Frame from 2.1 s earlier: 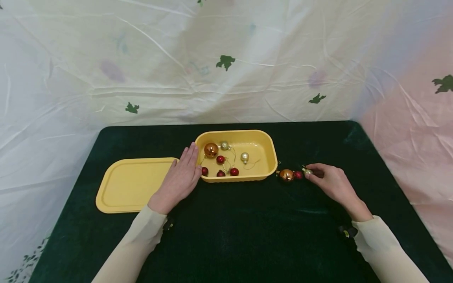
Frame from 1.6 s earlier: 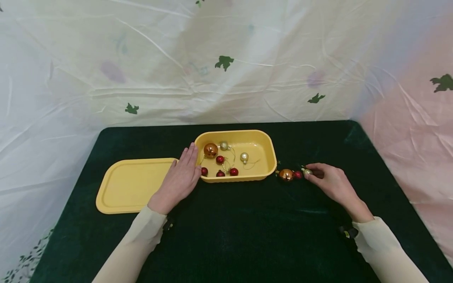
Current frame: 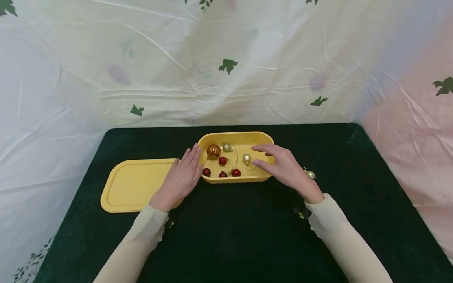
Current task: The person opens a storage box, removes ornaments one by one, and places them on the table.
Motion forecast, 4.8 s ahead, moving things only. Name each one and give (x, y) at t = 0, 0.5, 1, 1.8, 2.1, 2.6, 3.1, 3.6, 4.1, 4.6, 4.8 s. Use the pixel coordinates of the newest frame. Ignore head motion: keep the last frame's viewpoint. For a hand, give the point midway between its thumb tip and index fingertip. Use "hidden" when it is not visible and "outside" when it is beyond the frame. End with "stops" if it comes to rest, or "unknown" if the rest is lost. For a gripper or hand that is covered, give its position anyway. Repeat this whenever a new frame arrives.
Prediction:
small smooth gold ornament: (246, 159) (246, 159) (247, 158) (247, 162) (247, 161) (254, 158) (270, 158) (287, 156) (304, 159) (317, 162) (321, 163)
right hand: (253, 156) (245, 155) (244, 159) (246, 163) (246, 161) (254, 159) (270, 159) (287, 157) (304, 159) (318, 161) (321, 162)

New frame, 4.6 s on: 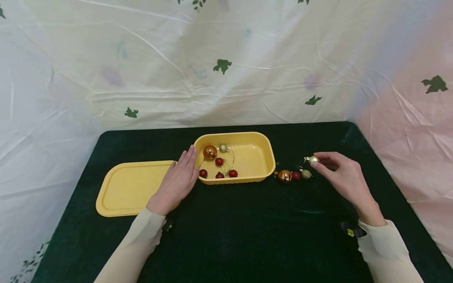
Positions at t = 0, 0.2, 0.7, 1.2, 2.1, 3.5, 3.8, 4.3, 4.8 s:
small smooth gold ornament: (313, 160) (317, 162) (318, 165) (317, 170) (317, 172) hidden (318, 173) stops
right hand: (313, 160) (316, 161) (319, 165) (317, 169) (316, 171) (290, 160) (268, 162) (247, 161) (237, 161)

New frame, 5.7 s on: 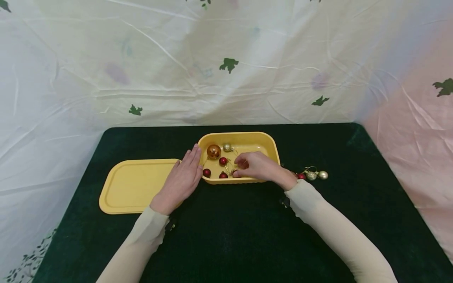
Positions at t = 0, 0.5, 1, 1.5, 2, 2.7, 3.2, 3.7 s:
small red ornament: (236, 174) (237, 173) (239, 170) (245, 163) (253, 162) (280, 162) (294, 161) (308, 161)
right hand: (235, 169) (235, 172) (237, 168) (244, 163) (252, 163) (279, 162) (294, 161) (307, 160)

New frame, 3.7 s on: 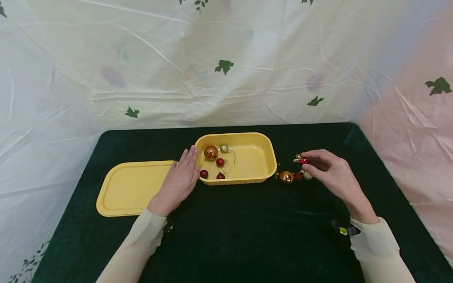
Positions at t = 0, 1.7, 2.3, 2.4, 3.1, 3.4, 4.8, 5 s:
small red ornament: (303, 161) (329, 164) (330, 166) (330, 166) (328, 170) (328, 170) hidden (328, 172)
right hand: (303, 160) (330, 163) (330, 165) (330, 165) (327, 168) (327, 168) (320, 157) (306, 157)

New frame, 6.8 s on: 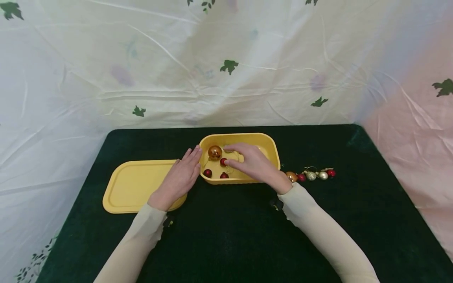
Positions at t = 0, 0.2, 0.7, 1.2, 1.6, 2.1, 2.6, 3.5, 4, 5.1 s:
large shiny copper ornament: (214, 153) (214, 153) (215, 152) (215, 152) (215, 152) (221, 148) (232, 150) (265, 157) (286, 163) (323, 169)
right hand: (225, 155) (219, 154) (213, 152) (213, 152) (214, 152) (221, 149) (232, 151) (267, 158) (289, 164) (326, 170)

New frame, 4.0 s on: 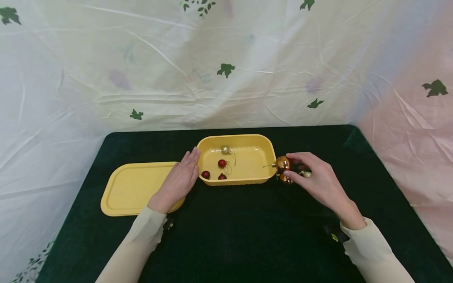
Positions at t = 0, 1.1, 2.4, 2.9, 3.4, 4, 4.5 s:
large shiny copper ornament: (282, 164) (319, 169) (341, 182) stops
right hand: (286, 165) (322, 170) (343, 181) (343, 182) (342, 182) (344, 173) (320, 165)

